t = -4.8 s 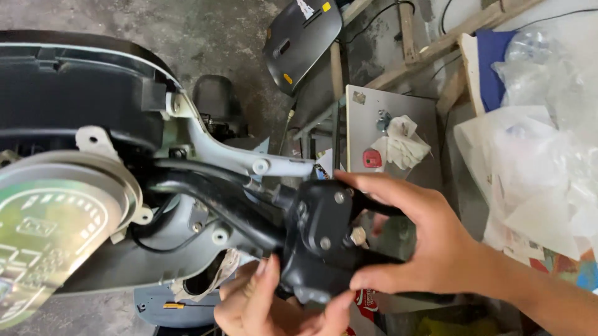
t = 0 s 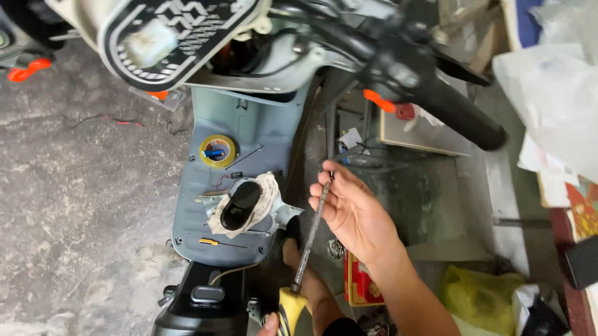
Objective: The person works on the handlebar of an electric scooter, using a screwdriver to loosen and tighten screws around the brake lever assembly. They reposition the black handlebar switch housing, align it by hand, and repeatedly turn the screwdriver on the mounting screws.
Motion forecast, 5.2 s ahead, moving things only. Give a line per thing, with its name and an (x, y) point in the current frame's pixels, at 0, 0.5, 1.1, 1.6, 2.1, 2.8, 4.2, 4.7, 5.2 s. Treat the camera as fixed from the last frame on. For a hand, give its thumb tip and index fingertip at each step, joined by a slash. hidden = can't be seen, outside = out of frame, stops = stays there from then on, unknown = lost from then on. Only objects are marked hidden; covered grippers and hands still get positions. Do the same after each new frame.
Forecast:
yellow and black screwdriver: hidden hidden (334, 270) (324, 209) (328, 196) (322, 194) (285, 217) (292, 217) (289, 208)
small black screw: (332, 175) (348, 190) (366, 156) (373, 90) (381, 86) hidden hidden hidden hidden
right hand: (340, 177)/(327, 166) (357, 193)/(343, 178) (374, 162)/(360, 158) (367, 136)/(377, 102) (371, 136)/(389, 100) (366, 133)/(354, 130) (313, 155)/(303, 154) (313, 153)/(299, 146) (318, 147)/(297, 144)

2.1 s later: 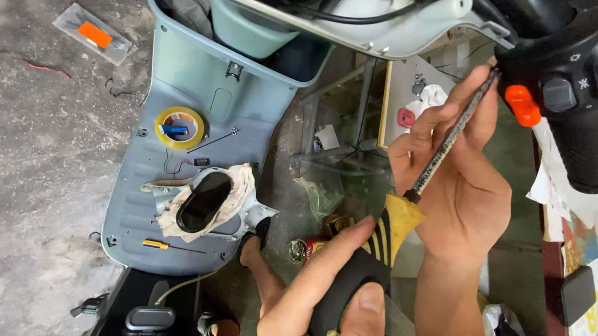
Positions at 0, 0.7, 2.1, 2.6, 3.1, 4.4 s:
yellow and black screwdriver: (402, 213) (403, 210) (326, 236) (352, 241) (329, 221) (360, 246)
black handlebar switch housing with orange button: (553, 82) (553, 82) (553, 82) (553, 82) (553, 82) (504, 110)
left hand: (354, 264)/(336, 215) (406, 289)/(360, 227) outside/(262, 295) outside/(293, 293) (281, 325)/(302, 298) (306, 312)/(338, 306)
right hand: (457, 136)/(498, 91) (434, 131)/(414, 124) (372, 148)/(348, 144) (378, 146)/(351, 133) (394, 139)/(353, 130) (436, 124)/outside

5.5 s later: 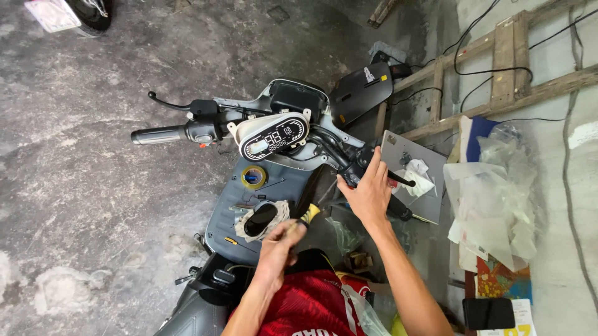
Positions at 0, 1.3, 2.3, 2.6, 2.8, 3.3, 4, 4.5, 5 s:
left hand: (300, 223)/(306, 227) (291, 228)/(311, 239) (288, 225)/(311, 238) (298, 225)/(302, 222) (290, 222)/(310, 239) (290, 223)/(301, 229) (304, 233)/(302, 224) (306, 230)/(305, 225) (290, 222)/(309, 226)
right hand: (338, 177)/(381, 147) (337, 176)/(380, 145) (337, 176)/(379, 146) (337, 177)/(380, 147) (337, 177)/(378, 146) (337, 178)/(379, 147) (337, 178)/(380, 148) (338, 178)/(379, 148) (357, 188)/(376, 159)

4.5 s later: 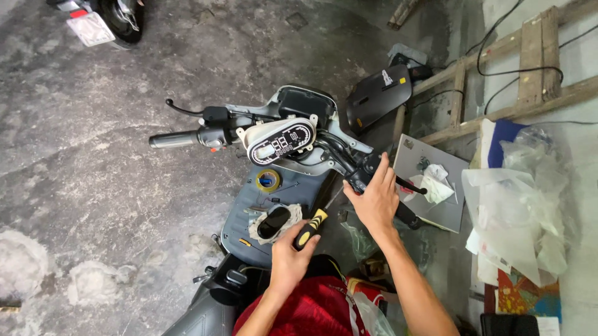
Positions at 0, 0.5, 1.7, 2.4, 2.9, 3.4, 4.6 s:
yellow and black screwdriver: (320, 217) (317, 218) (304, 228) (300, 231) (300, 237) (306, 234) (264, 239)
black handlebar switch housing with orange button: (358, 181) (363, 181) (367, 177) (368, 172) (368, 169) (370, 167) (368, 176)
left hand: (313, 235)/(312, 230) (296, 227)/(316, 231) (282, 231)/(304, 236) (283, 230)/(301, 241) (285, 234)/(301, 251) (292, 235)/(294, 233) (271, 259)/(264, 245)
right hand: (345, 183)/(387, 153) (364, 194)/(384, 165) (371, 200)/(385, 149) (365, 182)/(380, 150) (367, 178)/(381, 151) (370, 174)/(383, 150) (371, 194)/(392, 171)

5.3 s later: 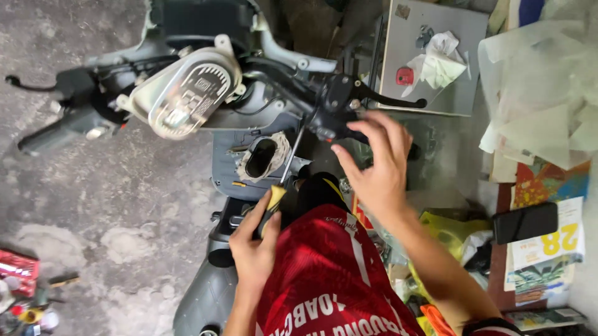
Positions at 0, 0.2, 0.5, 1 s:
right hand: (333, 157)/(349, 140) (309, 164)/(310, 150) (312, 137)/(308, 118) (311, 134)/(307, 115)

